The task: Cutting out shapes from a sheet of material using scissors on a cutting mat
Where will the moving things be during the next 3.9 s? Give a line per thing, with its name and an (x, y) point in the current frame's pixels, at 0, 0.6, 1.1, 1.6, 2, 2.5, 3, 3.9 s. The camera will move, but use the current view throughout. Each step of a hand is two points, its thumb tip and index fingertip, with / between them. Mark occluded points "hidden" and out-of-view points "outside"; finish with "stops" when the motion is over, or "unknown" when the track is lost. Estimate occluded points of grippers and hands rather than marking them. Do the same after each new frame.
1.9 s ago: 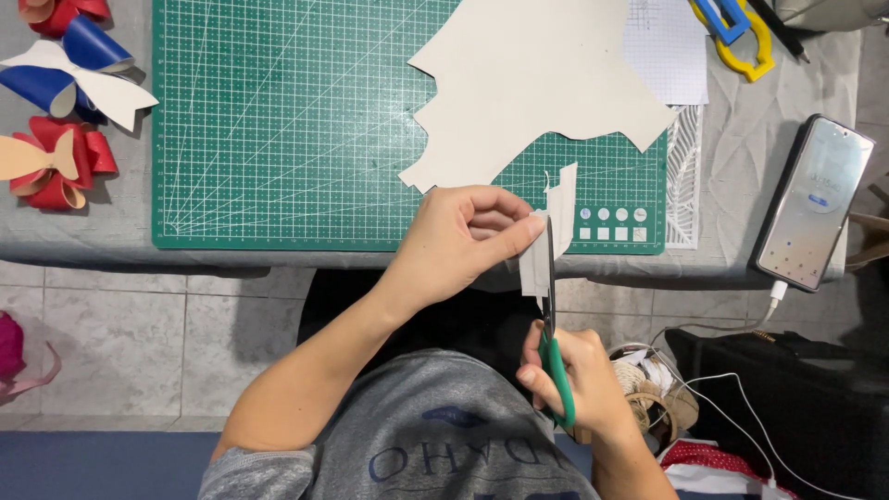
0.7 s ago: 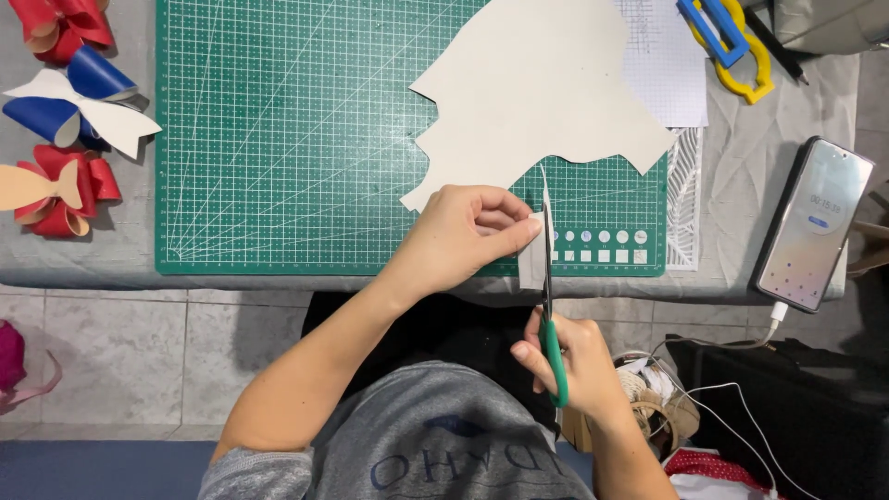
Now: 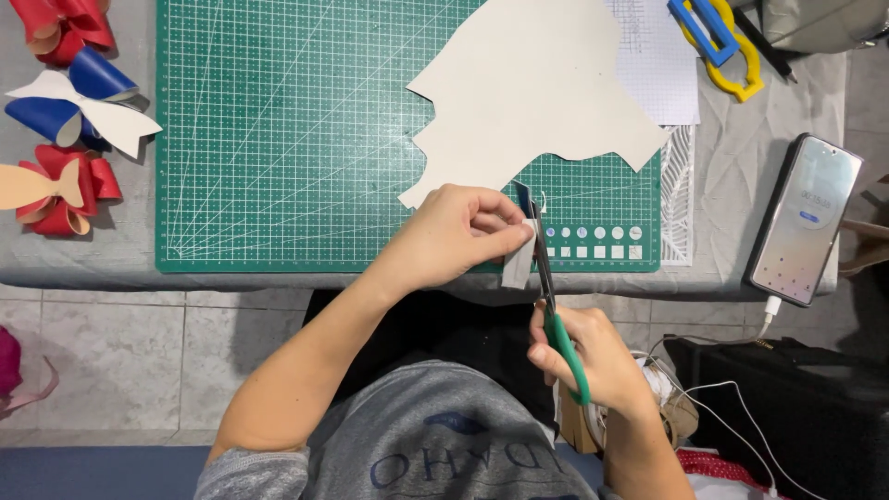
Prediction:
green-handled scissors: (547, 296) (575, 264) (605, 239) (586, 269) (532, 322) (535, 321) stops
small white rectangular strip: (518, 258) (520, 259) (526, 261) (529, 233) (531, 233) (533, 236) (535, 237) hidden
left hand: (530, 232)/(522, 239) (521, 239)/(524, 231) (534, 244)/(528, 221) (514, 255)/(516, 247) (526, 253)/(519, 255) (529, 256)/(522, 260) (532, 257)/(524, 262) unknown
right hand: (527, 348)/(548, 356) (544, 307)/(545, 320) (535, 271)/(540, 273) (534, 320)/(538, 311) (498, 370)/(510, 361) (504, 373)/(515, 364) (506, 373)/(517, 367) (504, 371)/(524, 376)

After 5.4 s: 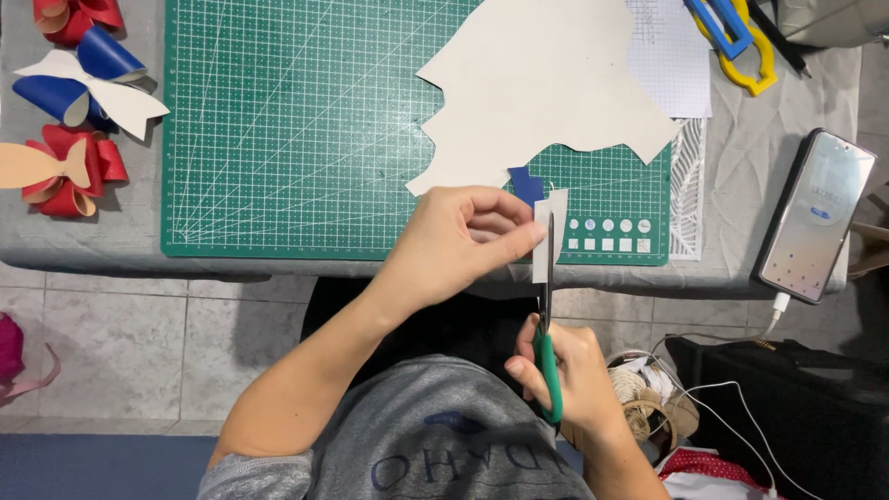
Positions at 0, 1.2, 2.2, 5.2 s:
green-handled scissors: (546, 315) (546, 304) (550, 284) (790, 447)
small white rectangular strip: (540, 243) (540, 246) (538, 244) (536, 189)
thin white material offcut: (560, 222) (553, 220) (560, 206) (513, 220)
left hand: (541, 231)/(534, 232) (543, 220)/(534, 226) (536, 220)/(533, 221) (521, 210)/(540, 183)
right hand: (506, 356)/(529, 368) (506, 346)/(534, 361) (513, 327)/(530, 339) (834, 475)/(804, 487)

